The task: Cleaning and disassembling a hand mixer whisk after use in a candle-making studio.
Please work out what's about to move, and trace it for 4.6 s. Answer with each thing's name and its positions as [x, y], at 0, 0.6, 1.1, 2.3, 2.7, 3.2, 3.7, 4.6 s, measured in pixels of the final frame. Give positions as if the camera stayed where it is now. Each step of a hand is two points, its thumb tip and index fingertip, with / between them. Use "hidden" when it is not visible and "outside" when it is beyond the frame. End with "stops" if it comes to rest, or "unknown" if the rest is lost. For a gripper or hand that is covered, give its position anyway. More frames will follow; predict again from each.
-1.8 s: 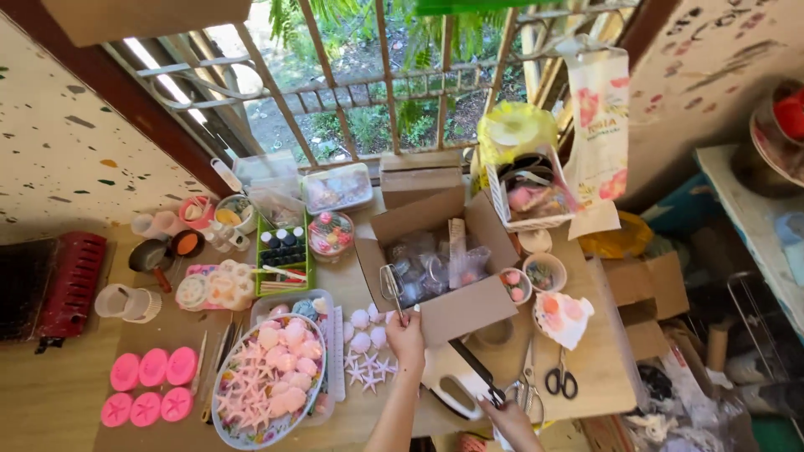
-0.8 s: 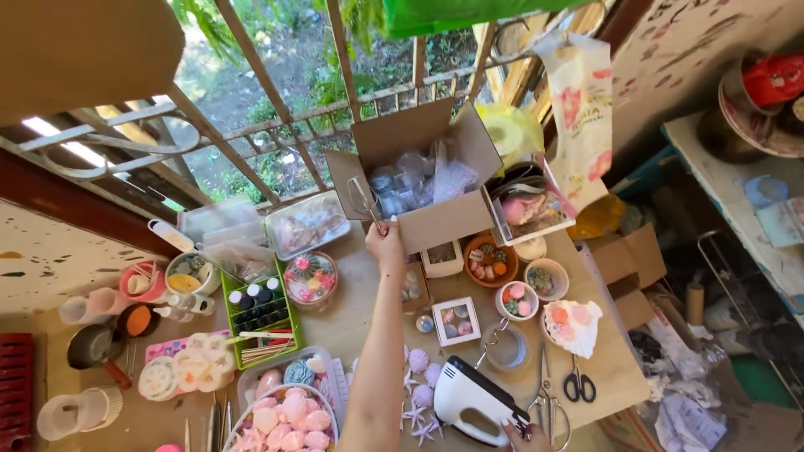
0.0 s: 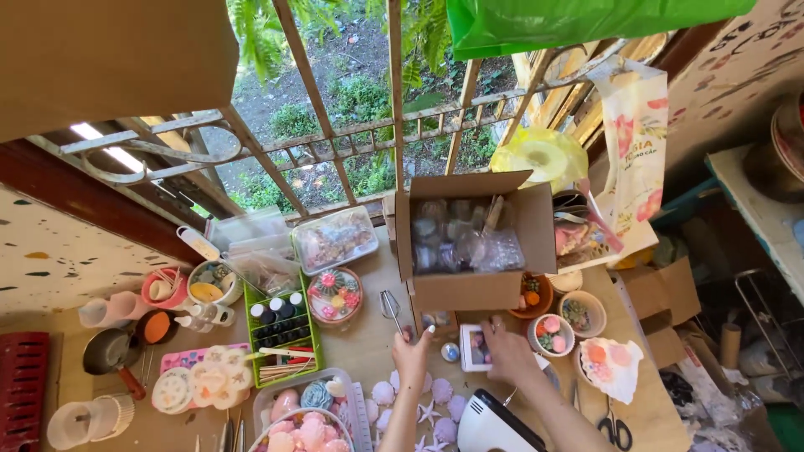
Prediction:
metal whisk beater: [391, 309] [375, 276] [384, 232] [361, 287] [470, 390] [493, 423] outside outside
open cardboard box of clear plastic cups: [467, 239] [465, 231] [464, 211] [475, 235] stops
small white gift box with window: [477, 347] [470, 319] [463, 295] [477, 301] stops
white tissue: [540, 360] hidden hidden [552, 432] outside outside outside outside
left hand: [429, 330]/[411, 337] [415, 287]/[397, 296] [434, 250]/[416, 245] [385, 311]/[396, 309] [451, 432]/outside outside outside outside
right hand: [496, 369]/[486, 323] [492, 312]/[486, 286] [480, 302]/[479, 283] [521, 386]/[531, 379] outside outside outside outside

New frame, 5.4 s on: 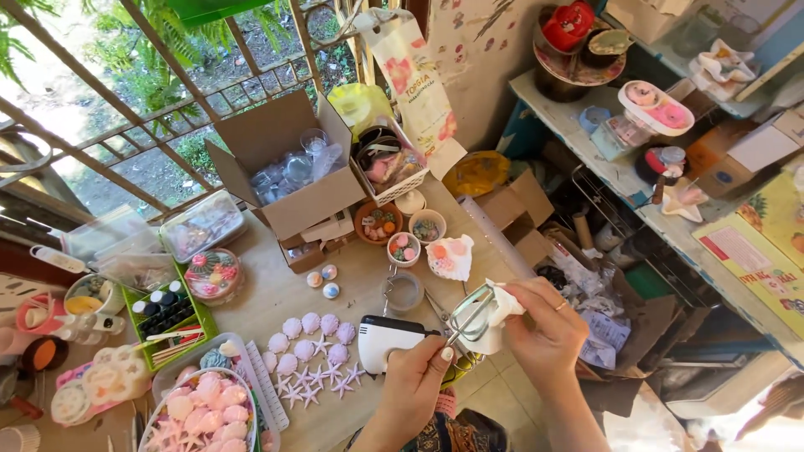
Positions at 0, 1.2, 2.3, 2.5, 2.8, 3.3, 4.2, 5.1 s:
metal whisk beater: [470, 316] [491, 295] [503, 347] [506, 328] [520, 316] [531, 320] [551, 336] [524, 297]
white tissue: [494, 314] [578, 340] [527, 342] [530, 311] [538, 304] [615, 310] [579, 329] [603, 357]
left hand: [450, 349]/[450, 354] [457, 329]/[461, 352] [484, 364]/[481, 390] [487, 358]/[482, 376] [501, 362]/[506, 369] [499, 359]/[504, 350] [506, 366]/[513, 340] [491, 333]/[507, 333]
right hand: [510, 303]/[507, 285] [587, 319]/[580, 300] [539, 357]/[547, 321] [539, 323]/[550, 290] [545, 293]/[560, 283] [623, 304]/[622, 286] [588, 327]/[588, 307] [595, 357]/[590, 333]

